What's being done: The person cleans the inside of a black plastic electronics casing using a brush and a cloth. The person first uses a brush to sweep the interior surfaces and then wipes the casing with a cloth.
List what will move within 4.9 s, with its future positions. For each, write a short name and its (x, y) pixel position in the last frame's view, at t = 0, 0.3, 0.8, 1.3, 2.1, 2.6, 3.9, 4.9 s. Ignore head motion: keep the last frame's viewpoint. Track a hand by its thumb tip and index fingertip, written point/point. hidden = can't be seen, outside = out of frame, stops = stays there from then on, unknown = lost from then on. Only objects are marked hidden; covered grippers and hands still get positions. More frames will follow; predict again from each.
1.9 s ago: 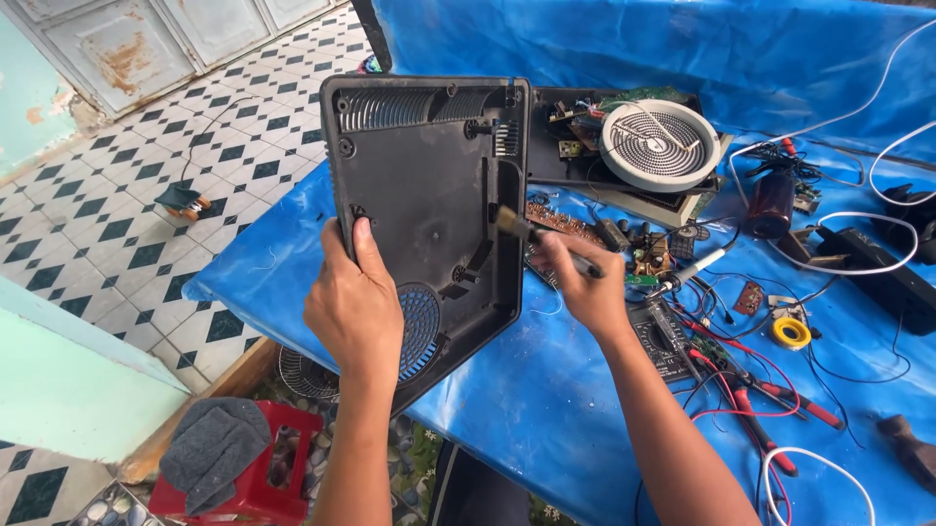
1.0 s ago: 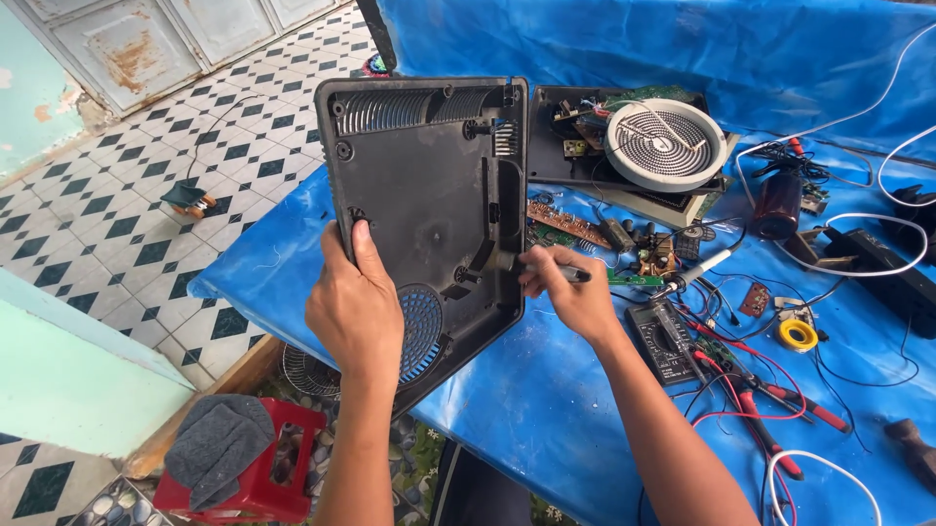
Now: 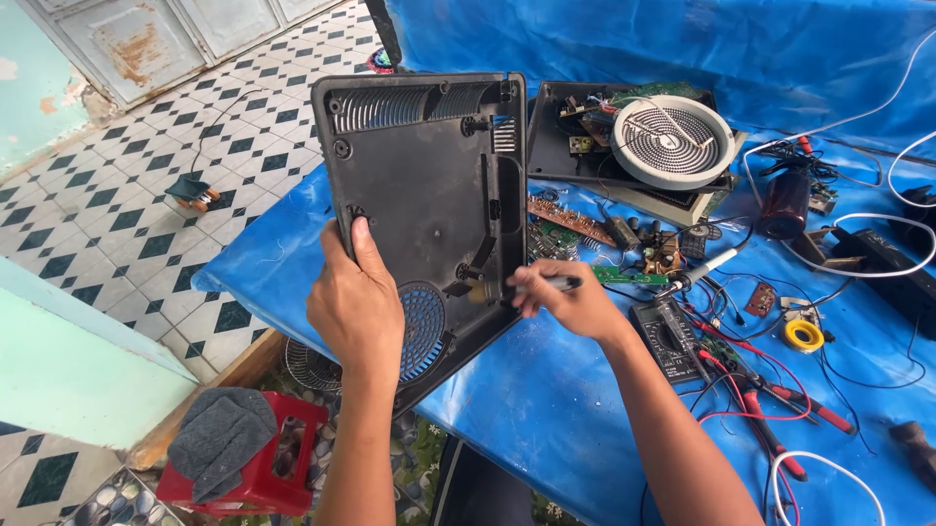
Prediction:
small black-handled brush: (524, 288) (537, 267) (536, 274) (541, 270) (542, 259) (545, 268) (539, 259) (547, 262)
left hand: (360, 226)/(342, 228) (368, 229)/(347, 228) (375, 222)/(352, 223) (369, 225)/(347, 226) (374, 232)/(351, 231) (374, 229)/(354, 230) (361, 236)/(343, 234) (379, 236)/(355, 232)
right hand: (514, 271)/(510, 294) (531, 256)/(534, 276) (527, 267)/(528, 283) (534, 263)/(535, 277) (536, 252)/(533, 268) (527, 259)/(528, 281) (533, 262)/(528, 254) (537, 259)/(535, 268)

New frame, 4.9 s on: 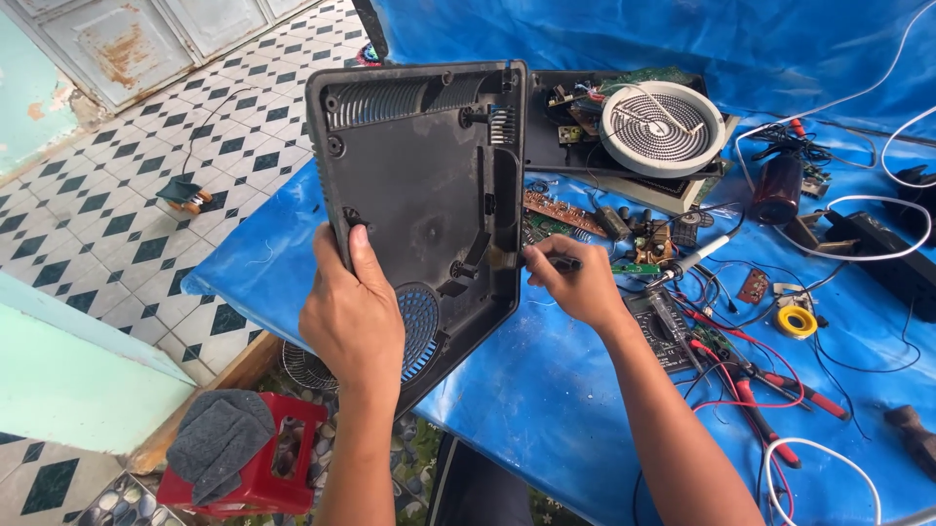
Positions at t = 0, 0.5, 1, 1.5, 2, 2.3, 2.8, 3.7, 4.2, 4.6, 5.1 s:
black plastic casing: (424, 219) (409, 222) (405, 222) (416, 221) stops
small black-handled brush: (535, 256) (520, 272) (508, 293) (509, 290) (513, 300) (510, 304) (529, 294) (530, 284) (534, 276) (519, 296) (512, 297)
left hand: (359, 235)/(336, 231) (337, 232)/(319, 232) (334, 236)/(317, 237) (345, 235)/(326, 234) (350, 234)/(330, 232) (348, 233)/(327, 231) (352, 231)/(330, 229) (345, 227)/(326, 228) (354, 230)/(330, 227) stops
right hand: (525, 253)/(524, 263) (507, 266)/(506, 279) (505, 282)/(503, 296) (505, 277)/(505, 293) (510, 291)/(508, 297) (508, 303)/(504, 305) (531, 282)/(535, 283) (529, 282)/(527, 283) (522, 266)/(529, 280) (511, 296)/(507, 297) (505, 297)/(508, 302)

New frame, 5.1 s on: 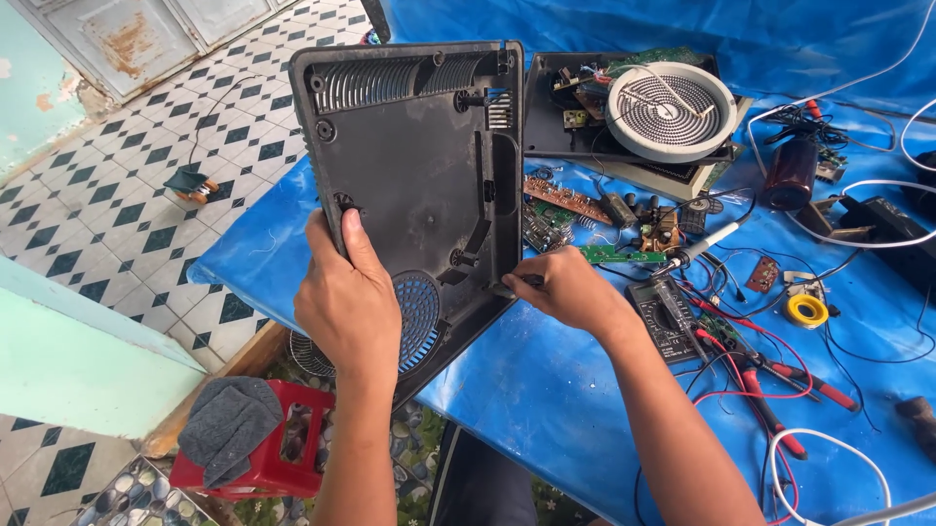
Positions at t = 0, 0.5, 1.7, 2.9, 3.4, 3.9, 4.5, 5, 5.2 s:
black plastic casing: (420, 205) (424, 205) (420, 205) (440, 227) (430, 226) (423, 226) stops
small black-handled brush: (515, 285) (516, 292) (528, 246) (577, 222) (566, 237) (566, 237) (546, 267) (540, 276) (535, 264)
left hand: (353, 220)/(328, 216) (357, 220)/(332, 218) (354, 217)/(330, 217) (351, 291)/(358, 281) (337, 302)/(354, 299) (330, 289)/(349, 287) (326, 277)/(343, 269) (329, 288)/(349, 282) (327, 285)/(350, 287)
right hand: (508, 285)/(512, 291) (515, 298)/(518, 305) (526, 242)/(523, 257) (574, 203)/(568, 223) (552, 228)/(560, 246) (559, 224)/(563, 244) (524, 270)/(536, 274) (524, 275)/(535, 282) (522, 264)/(527, 278)

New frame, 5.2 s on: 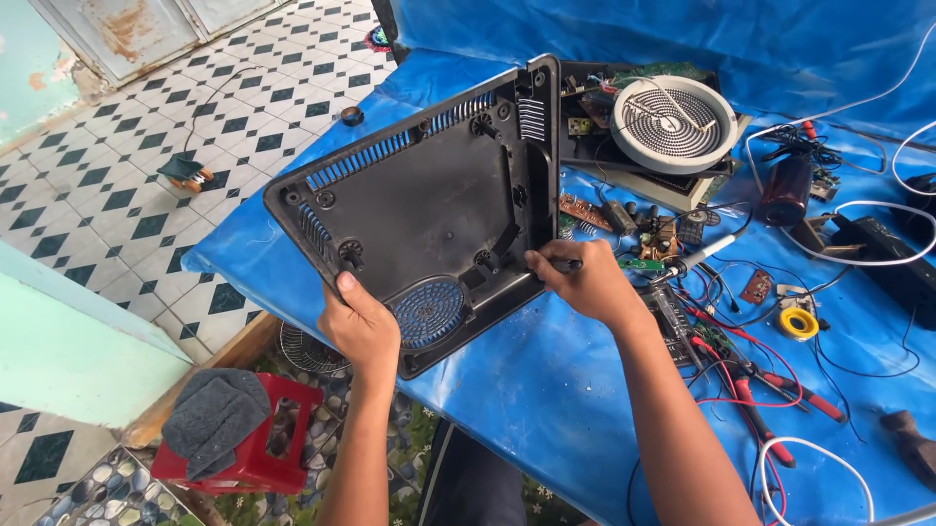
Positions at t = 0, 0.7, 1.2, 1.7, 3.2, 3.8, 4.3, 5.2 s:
small black-handled brush: (541, 262) (524, 274) (509, 287) (513, 295) (541, 274) (550, 264) (549, 268) (559, 269)
right hand: (528, 261)/(532, 275) (513, 271)/(525, 289) (497, 282)/(506, 301) (502, 303)/(511, 317) (528, 283)/(540, 300) (539, 263)/(552, 283) (538, 273)/(555, 285) (547, 261)/(563, 280)

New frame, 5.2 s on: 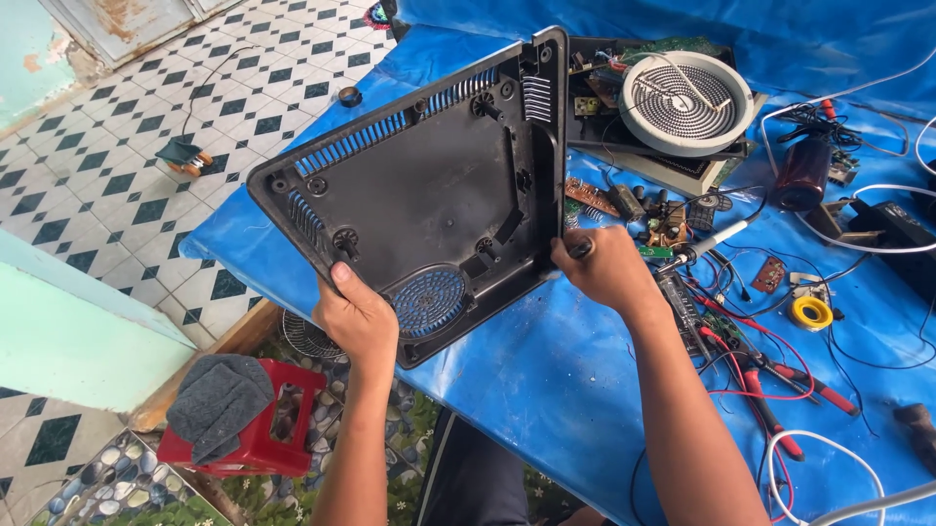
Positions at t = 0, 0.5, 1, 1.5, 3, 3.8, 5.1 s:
black plastic casing: (427, 200) (428, 200) (426, 198) (423, 197) (423, 198) (416, 190) (412, 187)
small black-handled brush: (565, 259) (569, 257) (575, 250) (562, 255) (565, 224) (561, 254) (525, 257)
left hand: (331, 269)/(352, 265) (330, 266)/(353, 267) (329, 257)/(352, 261) (330, 260)/(351, 262) (327, 254)/(349, 254) (321, 239)/(342, 236) (319, 226)/(341, 227)
right hand: (552, 249)/(568, 270) (556, 245)/(571, 267) (556, 234)/(566, 253) (542, 246)/(554, 258) (555, 216)/(558, 228) (551, 254)/(554, 250) (507, 252)/(512, 264)

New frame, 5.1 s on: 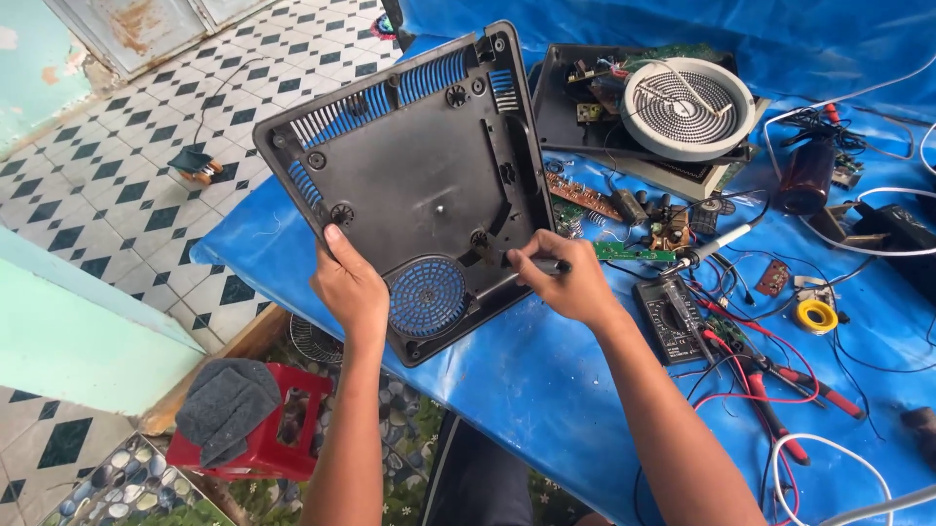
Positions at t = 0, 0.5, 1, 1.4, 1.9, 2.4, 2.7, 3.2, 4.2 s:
small black-handled brush: (528, 262) (515, 278) (526, 263) (532, 263) (559, 235) (547, 241) (574, 198) (540, 156) (539, 192)
left hand: (326, 231)/(347, 232) (325, 229)/(343, 223) (325, 229)/(348, 229) (324, 226)/(346, 226) (326, 228)/(349, 232) (328, 233)/(346, 231) (330, 240)/(348, 238) (329, 235)/(346, 235) (338, 249)/(346, 244)
right hand: (510, 256)/(515, 268) (499, 276)/(502, 284) (514, 262)/(519, 268) (523, 264)/(526, 269) (543, 229)/(542, 238) (532, 238)/(535, 247) (573, 196)/(571, 195) (530, 156)/(532, 161) (523, 198)/(524, 202)

